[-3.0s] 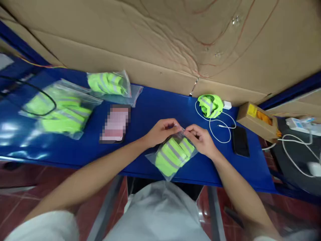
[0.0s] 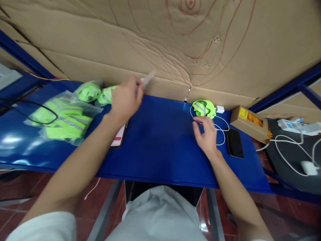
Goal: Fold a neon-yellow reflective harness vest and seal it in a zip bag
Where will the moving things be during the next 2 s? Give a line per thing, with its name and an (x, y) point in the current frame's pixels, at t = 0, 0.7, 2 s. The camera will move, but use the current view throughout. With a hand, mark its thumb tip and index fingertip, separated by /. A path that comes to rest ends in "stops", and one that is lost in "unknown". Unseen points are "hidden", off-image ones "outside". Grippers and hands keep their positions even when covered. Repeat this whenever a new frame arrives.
clear zip bag: (145, 81) (146, 105) (146, 105)
neon-yellow reflective harness vest: (204, 108) (196, 115) (190, 136)
left hand: (142, 88)/(140, 85) (179, 123)/(180, 115) (180, 150)/(183, 141)
right hand: (194, 123)/(193, 119) (201, 110)/(197, 111) (192, 125)/(186, 121)

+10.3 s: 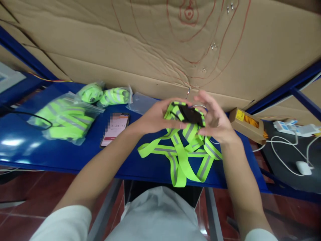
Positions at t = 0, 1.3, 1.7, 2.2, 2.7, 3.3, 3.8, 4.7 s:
neon-yellow reflective harness vest: (185, 137) (185, 139) (182, 136) (179, 137) (180, 138) (179, 136) (190, 120) (214, 112)
left hand: (189, 129)/(191, 105) (186, 136)/(188, 117) (189, 129)/(188, 114) (187, 127)/(185, 114) (187, 128)/(195, 123) (176, 129)/(184, 110) (198, 134)/(200, 118) (196, 155)/(209, 152)
right hand: (195, 134)/(197, 94) (192, 120)/(193, 116) (181, 116)/(181, 115) (186, 126)/(181, 109) (191, 117)/(184, 106) (192, 126)/(184, 100) (195, 105)/(196, 85) (244, 98)/(245, 75)

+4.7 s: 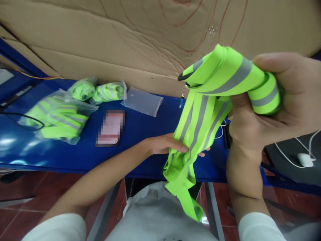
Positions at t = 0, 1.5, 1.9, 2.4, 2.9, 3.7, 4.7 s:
neon-yellow reflective harness vest: (211, 104) (181, 86) (151, 55) (173, 64) (192, 90) (214, 75) (180, 94)
left hand: (192, 152)/(207, 148) (195, 80)/(192, 55) (147, 23)/(141, 13) (190, 57)/(183, 44) (205, 104)/(198, 48) (207, 112)/(214, 83) (184, 81)/(191, 75)
right hand: (245, 85)/(248, 52) (192, 104)/(220, 51) (195, 129)/(192, 120) (208, 126)/(218, 91) (208, 84)/(203, 69) (220, 65)/(230, 51) (201, 94)/(198, 45)

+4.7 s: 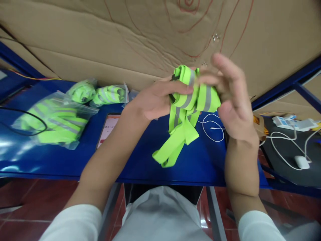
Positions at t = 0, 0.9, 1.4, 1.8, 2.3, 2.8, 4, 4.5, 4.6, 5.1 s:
neon-yellow reflective harness vest: (191, 102) (200, 102) (196, 100) (193, 101) (187, 99) (197, 102) (194, 92) (194, 95) (190, 96) (173, 106)
left hand: (195, 89)/(201, 82) (203, 112)/(205, 84) (198, 113)/(204, 104) (194, 108)/(201, 104) (195, 108)/(198, 98) (203, 113)/(203, 109) (198, 97)/(198, 92) (199, 102)/(189, 89) (199, 101)/(184, 87) (176, 103)/(167, 92)
right hand: (216, 103)/(212, 57) (202, 107)/(202, 97) (198, 99)/(200, 85) (200, 97)/(189, 84) (201, 105)/(199, 72) (195, 100)/(194, 85) (208, 86)/(213, 67) (195, 88)/(199, 89) (194, 89)/(195, 88) (179, 104)/(175, 97)

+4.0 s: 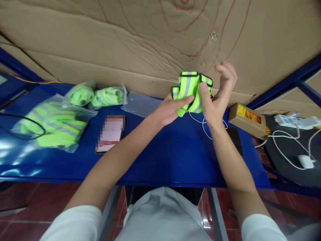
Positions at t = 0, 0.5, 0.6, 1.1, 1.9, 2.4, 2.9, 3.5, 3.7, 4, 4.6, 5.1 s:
clear zip bag: (141, 105) (141, 105) (141, 105) (141, 105) (141, 105) (164, 121) (163, 120) (162, 128) (163, 128) (167, 123) (174, 126) (172, 129)
neon-yellow reflective harness vest: (192, 92) (192, 95) (188, 97) (171, 107) (196, 118) (194, 123) (196, 133) (179, 155) (179, 155) (180, 155) (178, 159) (175, 169)
left hand: (196, 98)/(196, 93) (198, 103)/(187, 90) (198, 102)/(182, 88) (174, 105)/(165, 93) (167, 108)/(166, 103) (172, 127)/(170, 134) (173, 128)/(173, 126) (173, 133)/(172, 137) (172, 129)/(171, 132) (173, 127)/(172, 131) (173, 122)/(171, 127) (174, 127)/(179, 125)
right hand: (206, 86)/(211, 67) (193, 88)/(197, 89) (192, 90)/(194, 88) (177, 106)/(174, 98) (192, 122)/(195, 111) (192, 124)/(194, 118) (194, 139)/(190, 124) (189, 155)/(171, 152) (190, 156)/(170, 151) (189, 155)/(170, 151) (184, 159)/(167, 154) (181, 170)/(165, 166)

